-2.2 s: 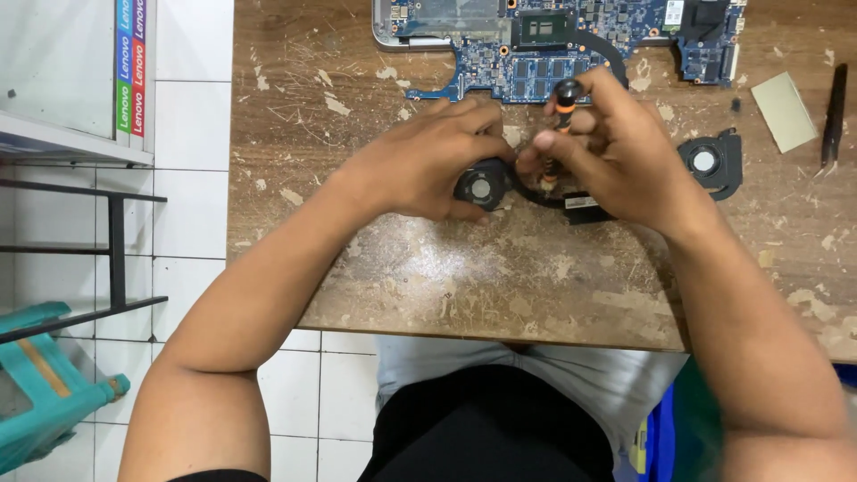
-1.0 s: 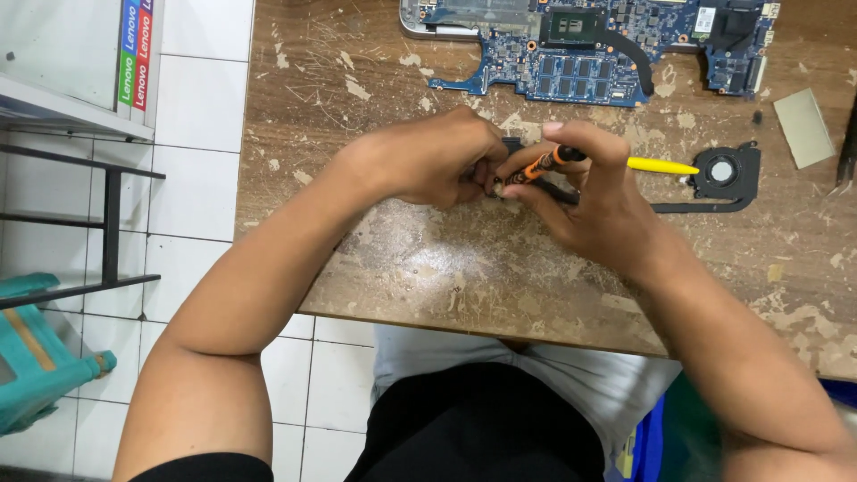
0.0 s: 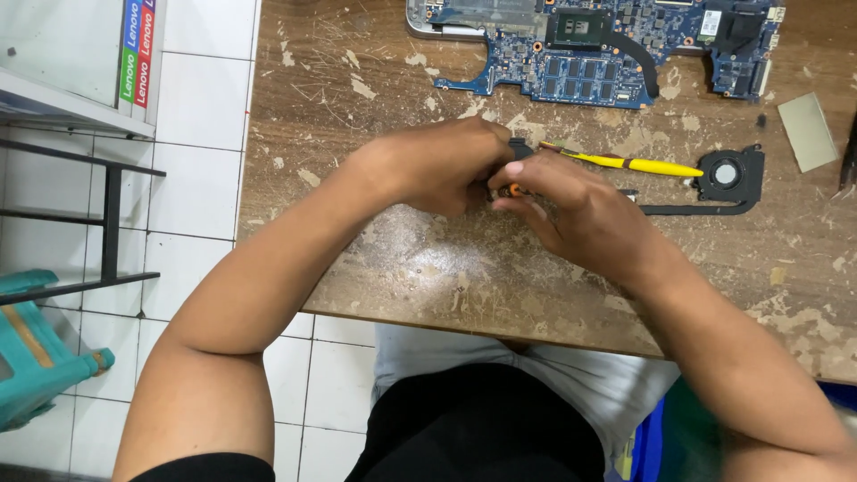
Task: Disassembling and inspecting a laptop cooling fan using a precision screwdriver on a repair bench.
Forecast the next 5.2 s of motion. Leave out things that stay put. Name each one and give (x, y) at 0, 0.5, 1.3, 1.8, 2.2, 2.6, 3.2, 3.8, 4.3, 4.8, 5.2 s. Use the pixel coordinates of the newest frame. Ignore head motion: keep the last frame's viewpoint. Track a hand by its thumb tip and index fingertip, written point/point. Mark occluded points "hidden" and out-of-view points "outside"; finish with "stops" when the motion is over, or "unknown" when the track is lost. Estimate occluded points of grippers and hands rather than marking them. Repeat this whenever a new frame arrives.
orange and black precision screwdriver: (514, 190) hidden hidden (510, 183) (503, 197) (495, 211) (501, 195) (511, 183) (503, 188) (499, 190) (509, 180)
left hand: (477, 196)/(484, 198) (473, 194)/(486, 197) (470, 194)/(484, 197) (477, 193)/(484, 192) (474, 197)/(484, 196) (476, 200)/(476, 197) (480, 200)/(478, 198) (478, 189)/(489, 193) (462, 185)/(481, 193) (471, 187)/(488, 192) (473, 185)/(483, 185)
right hand: (499, 209)/(501, 182) (506, 206)/(476, 200) (514, 207)/(479, 191) (511, 201)/(501, 160) (488, 231)/(480, 204) (513, 223)/(465, 233) (543, 206)/(476, 208) (518, 199)/(501, 160) (518, 198)/(499, 168) (510, 196)/(489, 175) (508, 194)/(504, 159)

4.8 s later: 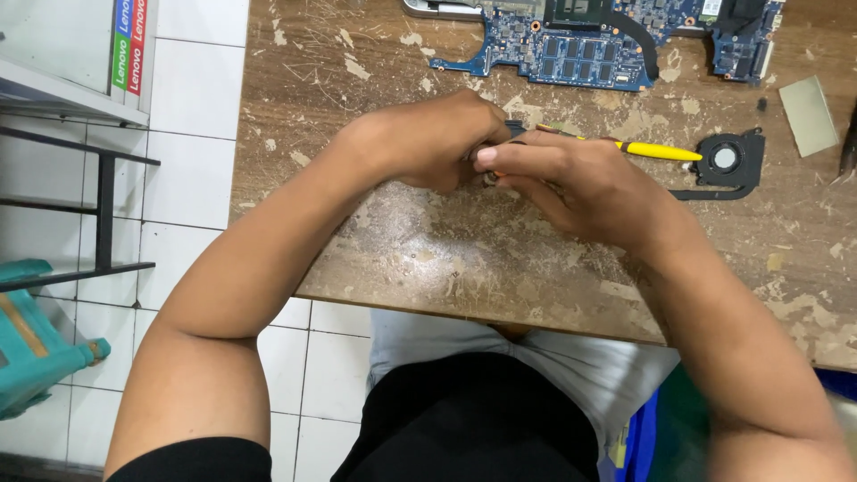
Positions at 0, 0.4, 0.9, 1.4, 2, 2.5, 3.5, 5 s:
orange and black precision screwdriver: (494, 173) (505, 162) (514, 149) (520, 148) (506, 161) (521, 147) (578, 103) (544, 138)
right hand: (506, 180)/(485, 157) (503, 177)/(500, 140) (508, 173)/(520, 114) (511, 173)/(528, 112) (503, 182)/(502, 133) (516, 171)/(531, 114) (551, 128)/(607, 39) (522, 169)/(574, 99)

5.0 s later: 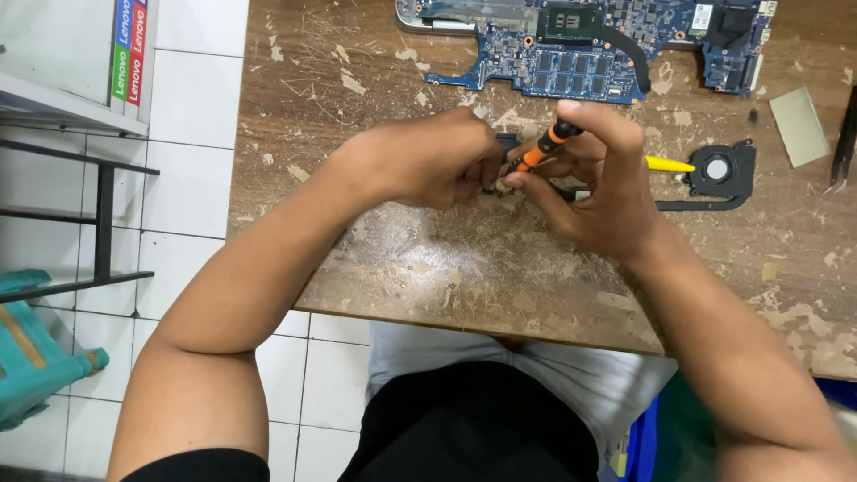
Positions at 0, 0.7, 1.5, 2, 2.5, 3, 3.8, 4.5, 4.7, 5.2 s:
orange and black precision screwdriver: (538, 153) (523, 174) (509, 187) (501, 172) (498, 182) (501, 178) (506, 172) (510, 170) (517, 169) (509, 171)
left hand: (466, 180)/(475, 193) (459, 183)/(476, 184) (454, 183)/(484, 186) (448, 185)/(476, 188) (441, 186)/(476, 185) (448, 192)/(477, 189) (451, 188)/(479, 190) (455, 188)/(487, 186) (463, 185)/(476, 192) (452, 188)/(481, 189)
right hand: (518, 182)/(567, 116) (507, 190)/(546, 145) (494, 203)/(487, 197) (490, 190)/(504, 147) (498, 197)/(503, 170) (488, 208)/(469, 190) (511, 188)/(509, 134) (518, 189)/(519, 141) (518, 189)/(527, 138) (517, 194)/(516, 143)

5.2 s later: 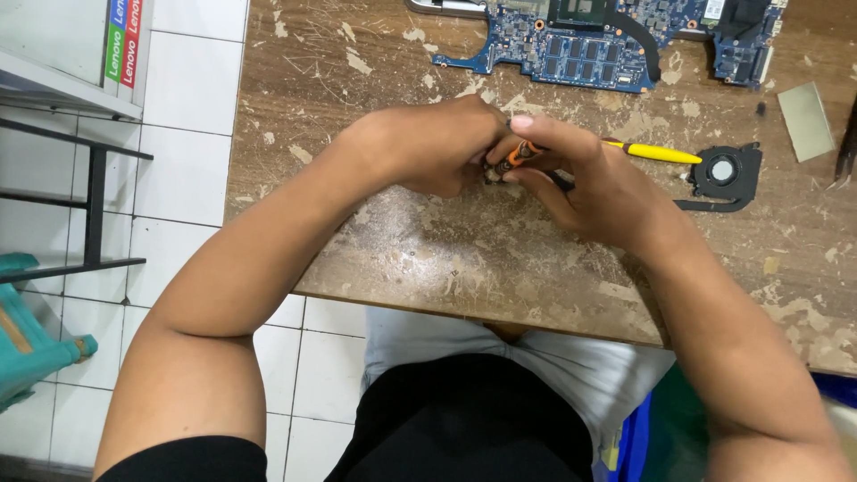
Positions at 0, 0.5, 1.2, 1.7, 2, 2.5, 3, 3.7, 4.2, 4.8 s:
orange and black precision screwdriver: (517, 155) (513, 163) (507, 175) (486, 194) (507, 176) (495, 192) (517, 174) (554, 132) (581, 99) (561, 116)
left hand: (456, 174)/(485, 175) (461, 171)/(481, 182) (465, 171)/(471, 185) (475, 189)/(478, 188) (473, 182)/(481, 187) (481, 185)/(477, 185) (474, 174)/(477, 179) (461, 170)/(469, 175) (476, 178)/(468, 187) (467, 185)/(463, 181)
right hand: (523, 180)/(526, 124) (512, 188)/(487, 168) (508, 185)/(471, 188) (497, 200)/(452, 204) (502, 184)/(466, 189) (504, 197)/(459, 200) (542, 189)/(480, 180) (533, 161)/(582, 93) (548, 129)/(616, 12) (539, 130)/(573, 34)

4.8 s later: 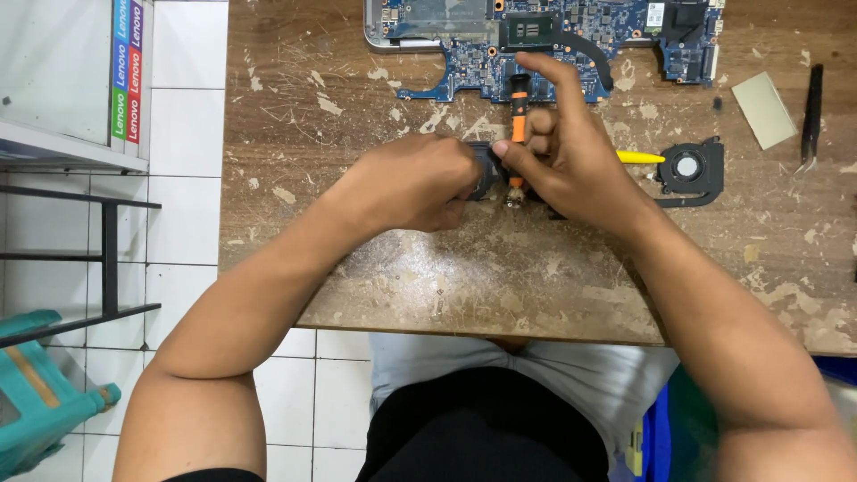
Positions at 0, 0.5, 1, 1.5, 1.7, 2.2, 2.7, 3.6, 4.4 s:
orange and black precision screwdriver: (518, 134) (520, 132) (553, 104) (550, 105) (554, 104) (574, 90) (568, 91) (569, 89) (573, 85)
left hand: (444, 206)/(439, 202) (447, 185)/(447, 194) (398, 158)/(412, 160) (377, 133)/(396, 144) (377, 119)/(402, 128) (477, 174)/(478, 164) (489, 156)/(481, 163) (485, 155)/(488, 154) (412, 137)/(428, 134)
right hand: (500, 149)/(518, 59) (502, 149)/(517, 62) (527, 115)/(587, 25) (524, 114)/(578, 39) (527, 112)/(583, 37) (550, 87)/(603, 26) (539, 90)/(594, 24) (540, 88)/(593, 21) (547, 88)/(600, 19)

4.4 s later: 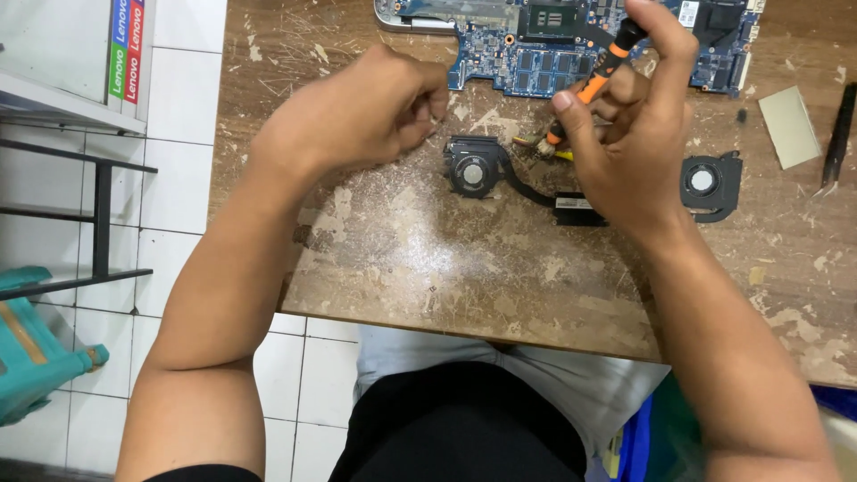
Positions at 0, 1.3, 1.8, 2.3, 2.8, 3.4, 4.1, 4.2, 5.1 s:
orange and black precision screwdriver: (592, 87) (641, 78) (726, 90) (633, 163) (644, 135) (687, 140) (677, 145) (677, 145) (756, 155)
black laptop dual fan and heat pipe assembly: (583, 209) (586, 209) (562, 216) (524, 228) (503, 230) (521, 227) (515, 231) (513, 230) (507, 232)
left hand: (416, 127)/(433, 125) (497, 222)/(521, 141) (461, 219)/(481, 165) (426, 232)/(442, 185) (397, 222)/(427, 196) (610, 194)/(622, 190) (596, 166)/(626, 189) (598, 170)/(621, 187) (616, 174)/(621, 190)
right hand: (564, 87)/(629, 18) (618, 69)/(687, 13) (729, 109)/(743, 32) (619, 185)/(649, 176) (651, 160)/(672, 150) (668, 170)/(705, 168) (667, 175)/(687, 180) (665, 172)/(692, 178) (700, 172)/(811, 107)

